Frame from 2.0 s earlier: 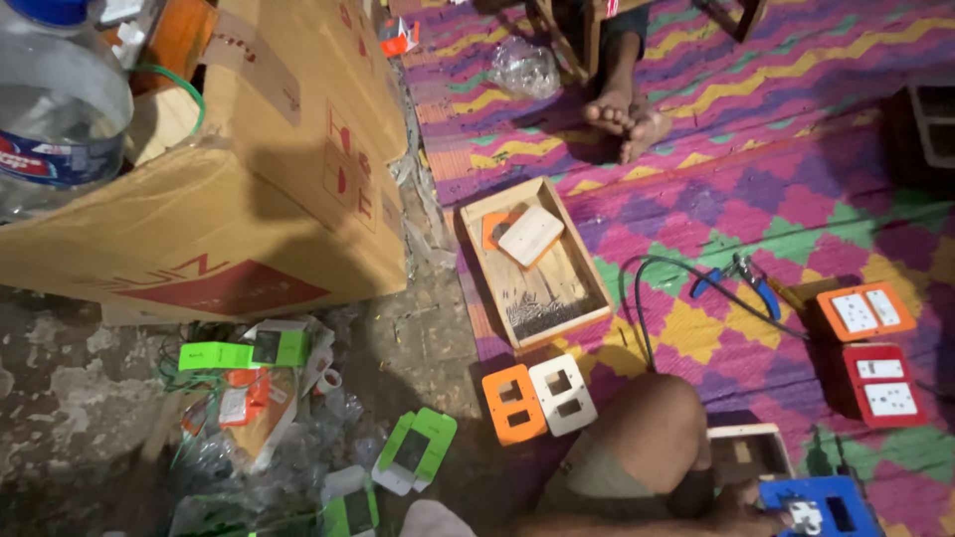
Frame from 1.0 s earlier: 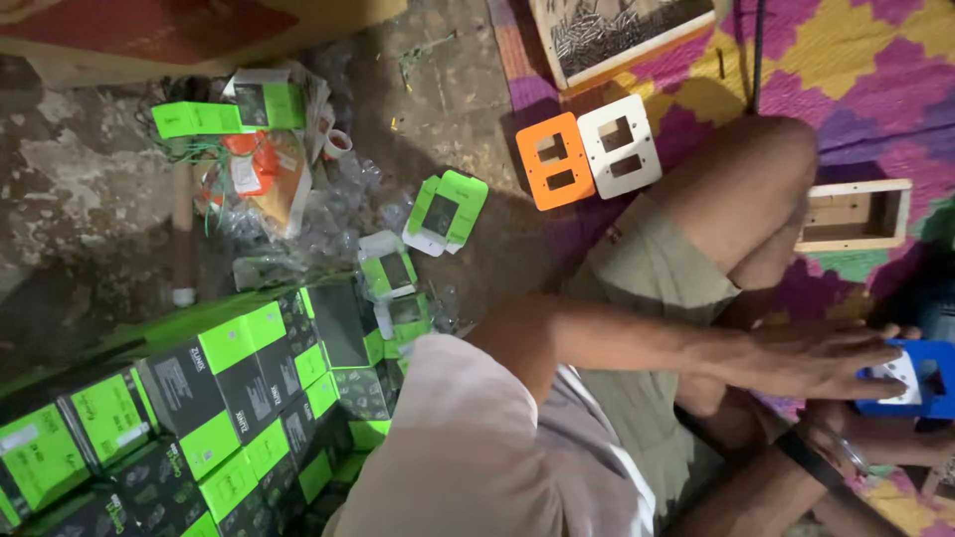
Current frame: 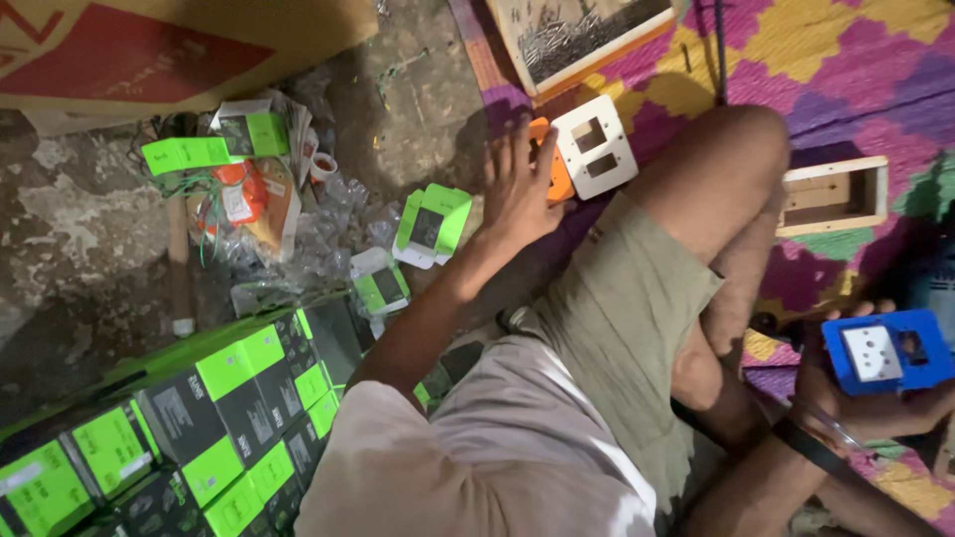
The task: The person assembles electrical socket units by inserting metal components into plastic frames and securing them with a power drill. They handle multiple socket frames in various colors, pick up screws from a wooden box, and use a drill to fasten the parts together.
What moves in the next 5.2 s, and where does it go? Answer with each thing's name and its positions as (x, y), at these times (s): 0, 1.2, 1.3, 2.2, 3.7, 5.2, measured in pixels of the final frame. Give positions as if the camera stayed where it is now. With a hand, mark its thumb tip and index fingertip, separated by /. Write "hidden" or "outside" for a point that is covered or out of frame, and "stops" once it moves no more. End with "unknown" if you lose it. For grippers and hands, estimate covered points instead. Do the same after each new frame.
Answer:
blue faceplate with white socket: (888, 352) (869, 339) (873, 329) (860, 333) (891, 347) (915, 315)
left hand: (567, 206)/(550, 131) (552, 97)/(549, 97) (547, 42)/(547, 37) (560, 7)/(567, 9) outside outside
right hand: outside/(905, 328) (944, 369)/(895, 314) (948, 367)/(899, 311) (948, 311)/(892, 267) outside/(918, 297) outside/(948, 279)

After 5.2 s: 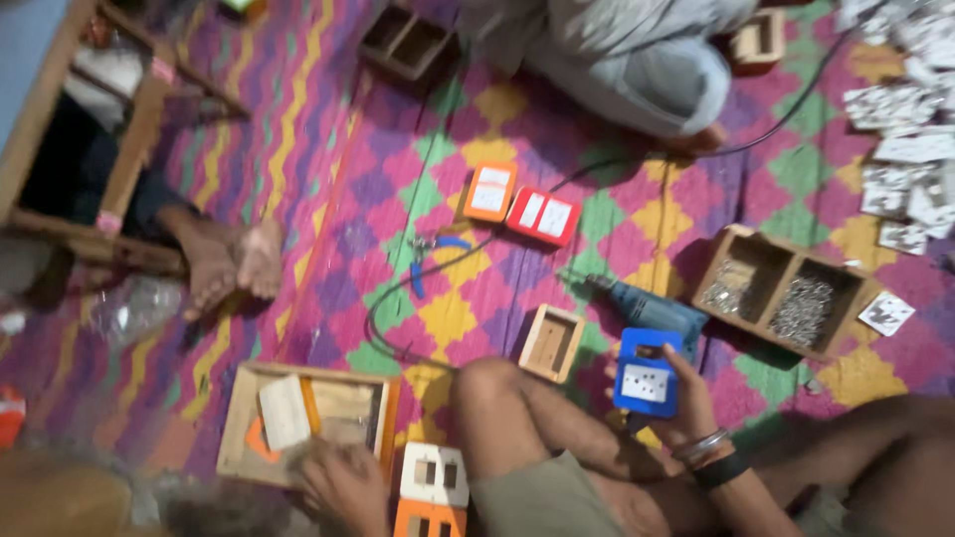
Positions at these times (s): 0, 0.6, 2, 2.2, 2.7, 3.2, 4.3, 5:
blue faceplate with white socket: (648, 371) (713, 374) (678, 373) (667, 369) (647, 368) (656, 375) (672, 390) (677, 388)
left hand: (360, 442)/(339, 438) (691, 425)/(637, 362) (633, 394)/(643, 377) (636, 396)/(643, 381) (627, 388)/(627, 369) (637, 389)/(637, 374) (656, 408)/(654, 386) (659, 406)/(657, 383)
right hand: (670, 346)/(630, 341) (793, 369)/(706, 337) (710, 374)/(718, 345) (700, 372)/(710, 358) (760, 303)/(782, 301) (742, 302)/(752, 298) (676, 393)/(675, 388) (674, 392)/(681, 392)

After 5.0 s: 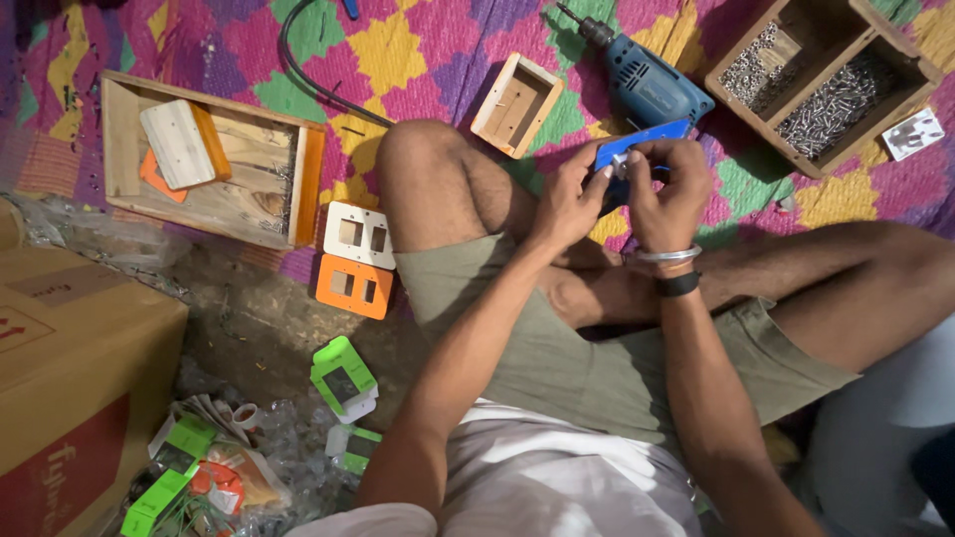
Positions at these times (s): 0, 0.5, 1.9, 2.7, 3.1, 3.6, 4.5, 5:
blue faceplate with white socket: (639, 149) (642, 147) (606, 146) (620, 151) (636, 144) (633, 142) (644, 140) (641, 144)
white switch module: hidden hidden hidden outside outside (671, 135) (648, 134) (645, 139)
left hand: (610, 168)/(617, 141) (614, 166)/(619, 140) (622, 184)/(593, 102) (639, 183)/(617, 95) (648, 177)/(636, 93) (596, 169)/(616, 85) (636, 175)/(627, 99) (633, 185)/(622, 101)
right hand: (635, 153)/(643, 154) (646, 138)/(663, 147) (654, 142)/(654, 146) outside outside (659, 137)/(692, 102) (855, 78)/(860, 66) (868, 76)/(880, 60)

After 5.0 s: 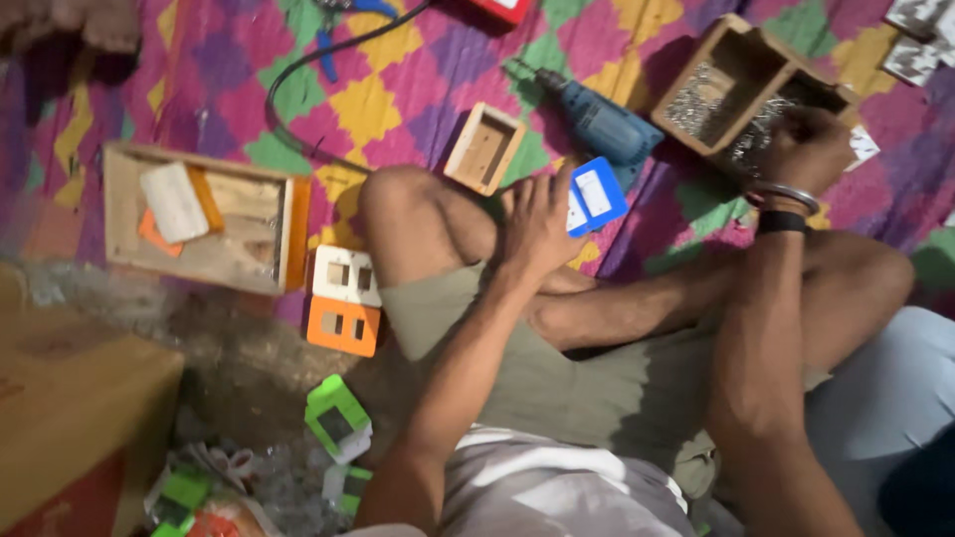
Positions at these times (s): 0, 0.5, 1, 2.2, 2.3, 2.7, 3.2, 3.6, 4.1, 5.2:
blue faceplate with white socket: (591, 197) (594, 201) (589, 205) (590, 197) (593, 197) (591, 202) (588, 208) (594, 215) (602, 220) (581, 184)
white switch module: (594, 192) (595, 198) (591, 201) (591, 191) (594, 191) (593, 197) (592, 205) (597, 214) (605, 219) (590, 168)
left hand: (589, 233)/(568, 161) (579, 228)/(569, 166) (569, 233)/(569, 171) (581, 224)/(570, 158) (585, 232)/(571, 161) (588, 237)/(571, 167) (566, 238)/(572, 173) (573, 243)/(579, 175) (576, 246)/(585, 180) (554, 174)/(569, 156)
right hand: (786, 124)/(794, 110) (757, 140)/(755, 135) (608, 222)/(605, 219) (715, 169)/(721, 159) (761, 149)/(767, 143) (792, 134)/(793, 123) (633, 199)/(624, 189) (605, 200)/(609, 197) (606, 199)/(629, 180) (693, 104)/(705, 98)

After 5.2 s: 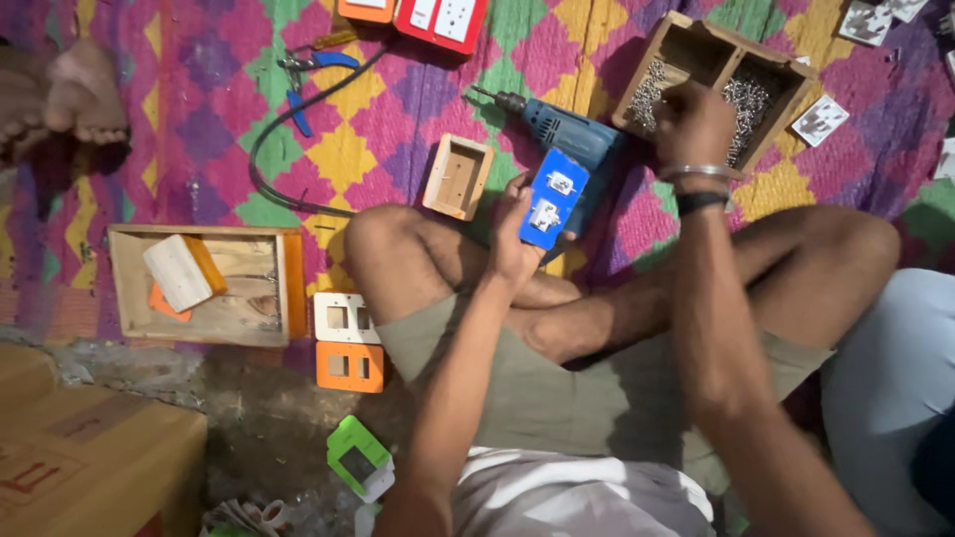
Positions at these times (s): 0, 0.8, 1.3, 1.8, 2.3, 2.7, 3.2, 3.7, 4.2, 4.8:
white switch module: (560, 182) (558, 188) (558, 184) (560, 186) (560, 184) (557, 186) (554, 191) (554, 189) (559, 192) (540, 187)
left hand: (525, 194)/(539, 174) (524, 196)/(533, 182) (520, 196)/(533, 178) (523, 195)/(538, 178) (520, 192)/(539, 180) (520, 196)/(534, 180) (514, 200)/(530, 186) (513, 197)/(540, 186) (510, 199)/(543, 188) (496, 194)/(531, 180)
right hand: (648, 107)/(659, 100) (665, 97)/(665, 90) (586, 194)/(584, 188) (584, 194)/(580, 191) (584, 194)/(582, 190) (579, 193)/(581, 188) (571, 200)/(577, 198) (568, 199)/(579, 197) (563, 198)/(591, 193) (564, 222)/(569, 199)

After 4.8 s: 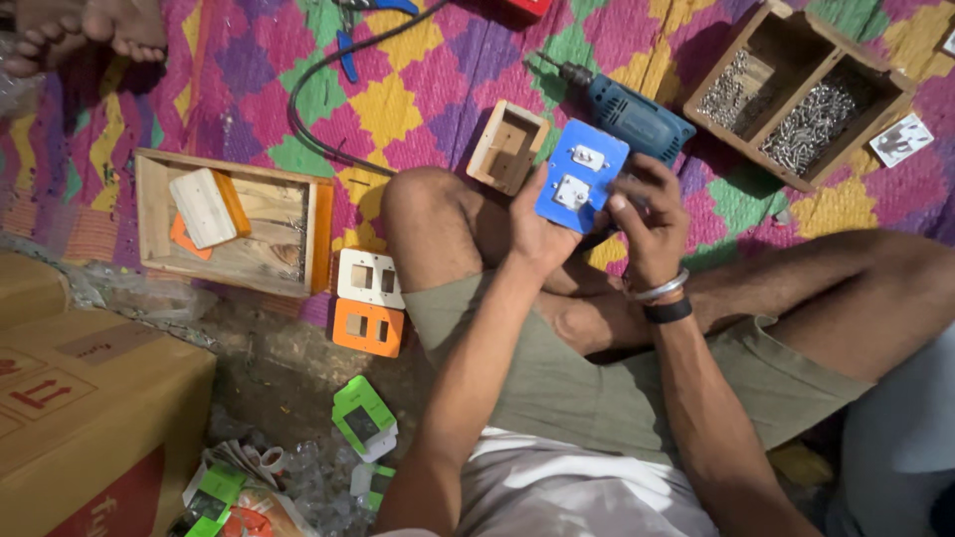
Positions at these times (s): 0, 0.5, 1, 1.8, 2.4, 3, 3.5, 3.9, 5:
blue faceplate with white socket: (582, 176) (587, 172) (590, 175) (607, 188) (610, 189) (605, 189) (611, 195) (615, 197) (584, 170)
white switch module: (588, 157) (595, 153) (598, 157) (619, 176) (622, 176) (624, 181) (625, 185) (629, 187) (586, 165)
left hand: (540, 159)/(580, 149) (551, 159)/(574, 152) (561, 163)/(573, 148) (593, 174)/(606, 160) (595, 173)/(608, 161) (596, 178)/(608, 164) (597, 184)/(610, 171) (603, 189)/(612, 175) (579, 202)/(548, 134)
right hand: (610, 198)/(618, 173) (711, 94)/(723, 80) (715, 78)/(716, 70) (631, 168)/(628, 163) (632, 170)/(633, 164) (621, 169)/(631, 172) (639, 160)/(654, 158) (640, 164)/(658, 160) (635, 167)/(637, 176)

